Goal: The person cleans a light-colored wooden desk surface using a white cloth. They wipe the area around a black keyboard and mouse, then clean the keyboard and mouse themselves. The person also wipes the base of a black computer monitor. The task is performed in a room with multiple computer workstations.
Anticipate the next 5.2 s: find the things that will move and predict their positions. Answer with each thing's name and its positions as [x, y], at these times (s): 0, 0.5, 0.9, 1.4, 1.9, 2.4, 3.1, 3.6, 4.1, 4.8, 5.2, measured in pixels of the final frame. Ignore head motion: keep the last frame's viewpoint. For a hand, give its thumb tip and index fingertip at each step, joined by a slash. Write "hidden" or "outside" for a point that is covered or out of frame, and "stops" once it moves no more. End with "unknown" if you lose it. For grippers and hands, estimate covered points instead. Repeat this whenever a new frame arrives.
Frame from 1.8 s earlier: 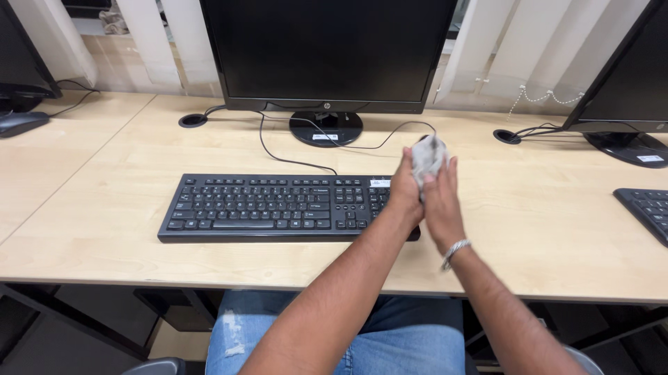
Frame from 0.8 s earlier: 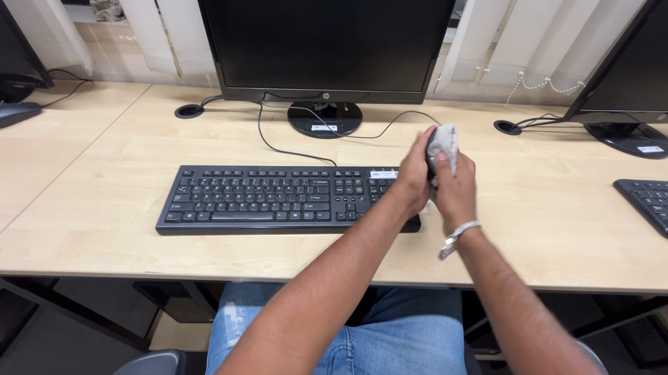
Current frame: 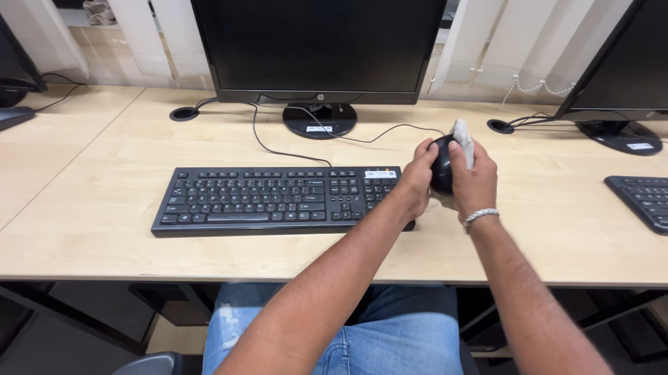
white cloth: [462, 143] [442, 152] [489, 171] [452, 167] [430, 156] [415, 170] [299, 181] [298, 178] [293, 171] [297, 158] [321, 157]
black wired mouse: [444, 164] [432, 133] [456, 190] stops
black keyboard: [286, 200] [286, 200] [286, 200] [286, 200] [286, 200] [327, 194] [334, 196] stops
left hand: [435, 145]/[433, 138] [428, 133]/[419, 128] [460, 174]/[445, 161] [455, 177]/[446, 181] [250, 146]/[233, 124] [245, 163]/[240, 170] [258, 170]/[256, 164] [279, 154]/[279, 145] [286, 165]/[278, 151] [246, 181]/[247, 166] [242, 183]/[245, 164]
right hand: [452, 144]/[453, 139] [440, 173]/[438, 147] [498, 173]/[495, 160] [451, 188]/[452, 164] [438, 176]/[428, 149] [393, 168]/[396, 158] [313, 183]/[322, 162] [302, 172]/[309, 158] [294, 143]/[294, 149] [305, 164]/[304, 155] [305, 164]/[305, 167]

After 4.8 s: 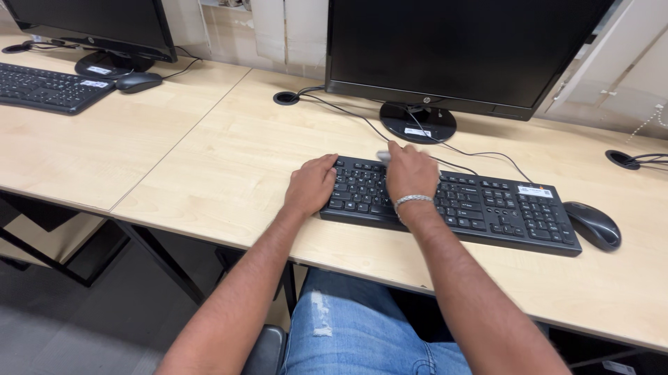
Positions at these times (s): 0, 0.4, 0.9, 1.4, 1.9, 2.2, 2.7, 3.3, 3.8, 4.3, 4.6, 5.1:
white cloth: [386, 155] [408, 159] [394, 155] [363, 151] [368, 153] [370, 155] [395, 161] [381, 161] [364, 158] [351, 174] [387, 164] [378, 163]
right hand: [394, 162]/[394, 153] [390, 163]/[389, 165] [365, 165]/[355, 155] [344, 165]/[332, 160] [362, 168]/[349, 160] [366, 173]/[352, 162] [372, 178]/[367, 165] [362, 169]/[355, 164] [351, 174]/[347, 159] [349, 185]/[343, 160] [398, 180]/[397, 173] [384, 171]/[371, 162]

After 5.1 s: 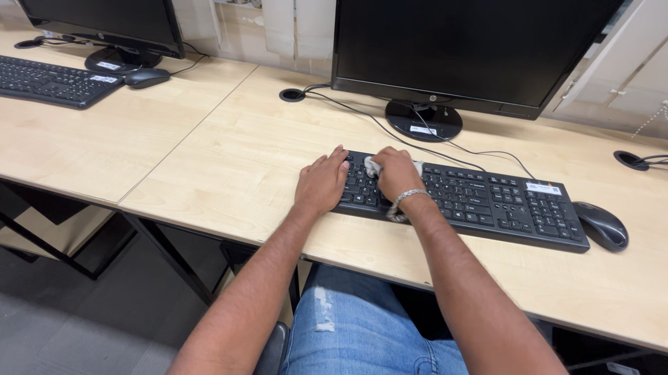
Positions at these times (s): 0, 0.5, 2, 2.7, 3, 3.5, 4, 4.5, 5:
white cloth: [380, 165] [387, 161] [431, 171] [435, 168] [424, 170] [441, 172] [429, 173] [476, 183] [492, 174]
left hand: [345, 164]/[345, 152] [347, 167]/[350, 152] [358, 162]/[340, 150] [368, 170]/[344, 149] [368, 170]/[344, 149] [367, 169]/[344, 149] [364, 172]/[346, 149] stops
right hand: [386, 172]/[373, 163] [372, 164]/[365, 155] [407, 178]/[413, 170] [437, 177]/[432, 167] [429, 178]/[427, 174] [426, 176]/[423, 170] [419, 176]/[408, 168] [441, 176]/[448, 168] [466, 176]/[475, 163]

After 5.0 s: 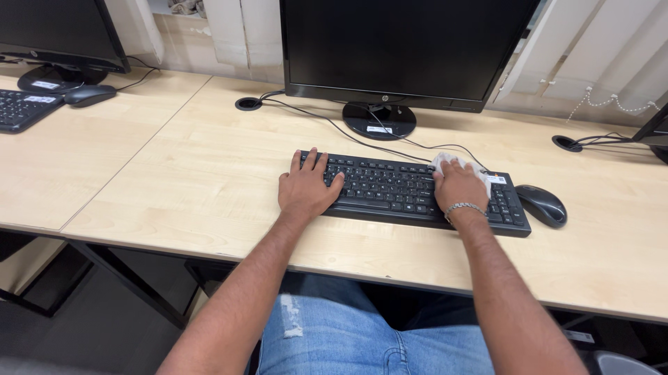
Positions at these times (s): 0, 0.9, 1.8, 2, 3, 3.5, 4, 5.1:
white cloth: [459, 167] [418, 176] [413, 175] [460, 180] [455, 184] [460, 180] [486, 188] [494, 190]
left hand: [339, 178]/[322, 155] [338, 179]/[322, 157] [395, 192]/[377, 164] [394, 193]/[376, 164] [396, 195]/[378, 166] [397, 194]/[379, 165] [442, 197]/[416, 168] [458, 210]/[433, 175]
right hand: [435, 171]/[444, 158] [416, 183]/[417, 172] [425, 184]/[413, 174] [454, 189]/[451, 176] [420, 189]/[435, 169] [430, 179]/[431, 167] [463, 189]/[461, 182] [493, 197]/[492, 189]

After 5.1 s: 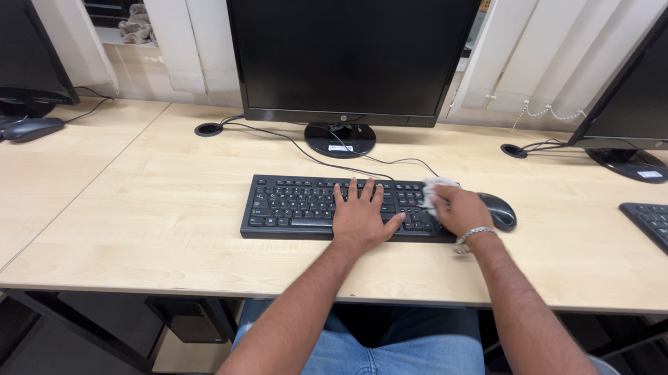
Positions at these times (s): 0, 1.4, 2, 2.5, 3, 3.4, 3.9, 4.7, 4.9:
white cloth: [436, 194] [403, 194] [404, 205] [420, 207] [452, 206] [447, 201] [433, 196] [388, 196] [337, 186]
left hand: [402, 217]/[378, 185] [398, 233]/[375, 184] [404, 239]/[375, 183] [408, 243]/[380, 186] [406, 243]/[380, 188] [405, 241]/[375, 186] [403, 241]/[377, 186] [378, 209]/[392, 187] [326, 203]/[327, 185]
right hand: [436, 200]/[435, 192] [386, 210]/[389, 189] [398, 217]/[399, 207] [413, 230]/[412, 210] [443, 218]/[449, 214] [441, 209]/[450, 199] [424, 207]/[435, 188] [388, 201]/[395, 188] [381, 206]/[395, 188]

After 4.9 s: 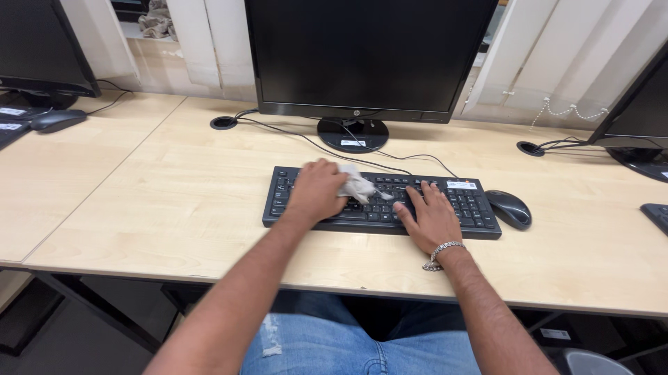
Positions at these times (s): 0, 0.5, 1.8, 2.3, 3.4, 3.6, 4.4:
white cloth: [353, 183] [384, 181] [281, 161] [283, 185] [328, 195] [300, 193] [319, 201]
left hand: [341, 199]/[343, 182] [392, 193]/[391, 190] [282, 166]/[272, 166] [279, 195]/[267, 192] [297, 224]/[267, 177] [297, 223]/[266, 177] [299, 227]/[273, 178]
right hand: [395, 204]/[410, 186] [408, 195]/[410, 185] [310, 211]/[312, 187] [312, 211]/[313, 186] [341, 212]/[342, 179] [285, 215]/[288, 190] [322, 216]/[318, 205]

